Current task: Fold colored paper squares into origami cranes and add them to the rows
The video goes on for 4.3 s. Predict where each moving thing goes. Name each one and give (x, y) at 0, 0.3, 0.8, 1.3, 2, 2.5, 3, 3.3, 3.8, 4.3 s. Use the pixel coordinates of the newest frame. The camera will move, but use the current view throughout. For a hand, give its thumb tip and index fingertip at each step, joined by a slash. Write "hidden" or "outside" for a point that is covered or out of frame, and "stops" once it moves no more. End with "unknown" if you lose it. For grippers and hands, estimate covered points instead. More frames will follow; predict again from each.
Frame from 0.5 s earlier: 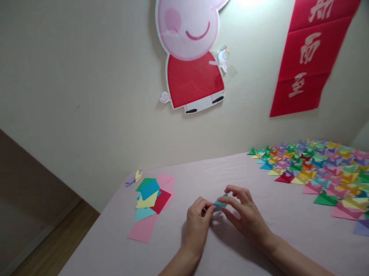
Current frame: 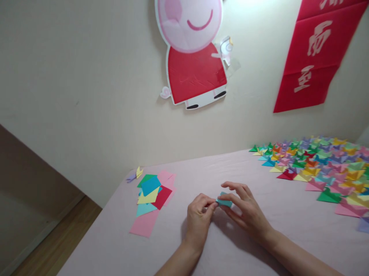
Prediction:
light blue origami paper: (224, 201) (223, 200) (220, 205) (220, 212) (216, 201) (223, 206) (223, 206) (223, 208) (221, 203) (225, 213)
left hand: (217, 202)/(220, 208) (217, 202)/(220, 206) (217, 202)/(220, 206) (217, 201)/(217, 209) (222, 204)/(222, 209) (223, 207)/(224, 218) (220, 210)/(221, 217) (220, 213)/(220, 221) (220, 206)/(219, 217) (230, 239)/(228, 214)
right hand: (225, 202)/(219, 200) (224, 202)/(219, 201) (221, 203)/(222, 205) (220, 204)/(219, 207) (220, 199)/(220, 204) (221, 199)/(223, 207) (222, 200)/(225, 206) (221, 200)/(225, 208) (224, 195)/(227, 204) (228, 204)/(224, 203)

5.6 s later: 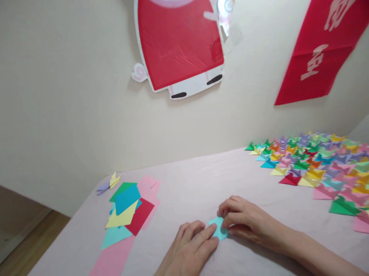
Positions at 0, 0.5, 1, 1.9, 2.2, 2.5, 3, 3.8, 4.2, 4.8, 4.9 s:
light blue origami paper: (218, 228) (218, 229) (215, 228) (216, 227) (217, 226) (218, 228) (216, 232) (215, 233) (213, 236) stops
left hand: (211, 254)/(216, 241) (214, 254)/(215, 245) (216, 251)/(219, 240) outside/(223, 238) outside/(223, 238) (220, 257)/(219, 241) (218, 247)/(220, 242) (210, 246)/(218, 234) (217, 256)/(214, 242) (216, 254)/(213, 241) (216, 250)/(213, 244)
right hand: (227, 229)/(221, 235) (221, 222)/(223, 229) (221, 222)/(223, 229) (222, 221)/(222, 226) (226, 225)/(219, 219) (229, 225)/(218, 218) (229, 223)/(221, 216) (223, 228)/(218, 235) (219, 238)/(217, 245) (220, 230)/(216, 242) (221, 231)/(216, 243)

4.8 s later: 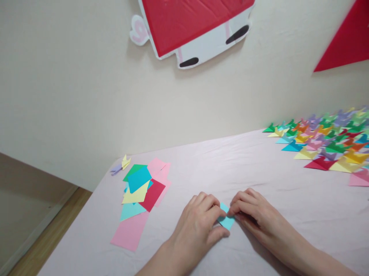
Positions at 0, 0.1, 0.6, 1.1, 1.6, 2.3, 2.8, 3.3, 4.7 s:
left hand: (229, 232)/(227, 221) (229, 229)/(227, 224) (217, 216)/(220, 221) (216, 215)/(220, 218) (216, 215)/(221, 216) (216, 218)/(222, 215) (213, 222)/(222, 216) (216, 218)/(222, 218) (215, 227)/(219, 207)
right hand: (234, 211)/(230, 221) (235, 212)/(230, 222) (230, 215)/(234, 224) (231, 214)/(234, 223) (232, 213)/(233, 221) (233, 212)/(228, 216) (229, 217)/(226, 217) (229, 216)/(225, 216) (233, 214)/(227, 211)

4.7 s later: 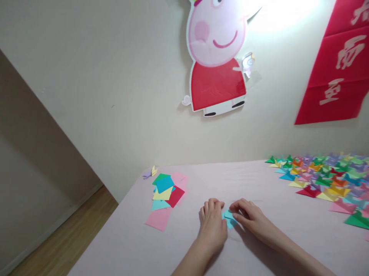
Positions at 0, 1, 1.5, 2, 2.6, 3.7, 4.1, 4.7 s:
light blue origami paper: (229, 219) (230, 211) (237, 222) (238, 225) (237, 225) (238, 225) stops
left hand: (222, 222)/(226, 209) (222, 213)/(227, 213) (230, 241)/(237, 229) (235, 241)/(239, 230) (236, 249)/(240, 237) (236, 249)/(243, 239) (235, 246)/(243, 237) (236, 251)/(244, 238)
right hand: (236, 215)/(231, 213) (233, 211)/(232, 214) (242, 220)/(237, 226) (244, 226)/(244, 234) (240, 222)/(246, 229) (242, 222)/(241, 223) (246, 229)/(239, 222) (253, 216)/(245, 211)

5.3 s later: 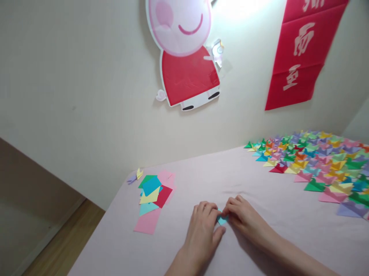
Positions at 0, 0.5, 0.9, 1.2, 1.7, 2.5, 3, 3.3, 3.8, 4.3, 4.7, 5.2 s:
left hand: (221, 226)/(224, 219) (219, 217)/(222, 221) (215, 214)/(218, 217) (216, 214)/(218, 216) (214, 215)/(218, 214) (214, 214)/(218, 214) (212, 215)/(217, 214) (214, 214)/(218, 213) (214, 215)/(218, 214) (214, 215)/(218, 214) (214, 218)/(217, 214) (208, 222)/(215, 214)

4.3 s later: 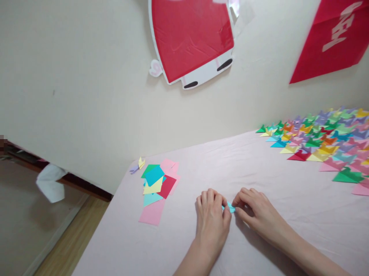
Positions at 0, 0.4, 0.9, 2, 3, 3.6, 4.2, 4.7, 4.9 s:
light blue origami paper: (229, 208) (227, 208) (227, 208) (231, 210) (228, 206) (226, 201) (227, 201) (229, 204) (225, 201)
left hand: (223, 208)/(227, 207) (223, 211)/(226, 207) (216, 215)/(224, 207) (224, 211)/(232, 211) (225, 204)/(224, 210) (228, 203)/(225, 206) (221, 198)/(220, 203) (223, 198)/(222, 203) (222, 202)/(222, 202)
right hand: (239, 208)/(235, 210) (237, 207)/(234, 210) (237, 208)/(233, 211) (234, 210)/(232, 212) (230, 203)/(234, 212) (233, 201)/(235, 208) (228, 204)/(231, 209) (227, 196)/(230, 204) (227, 195)/(229, 203)

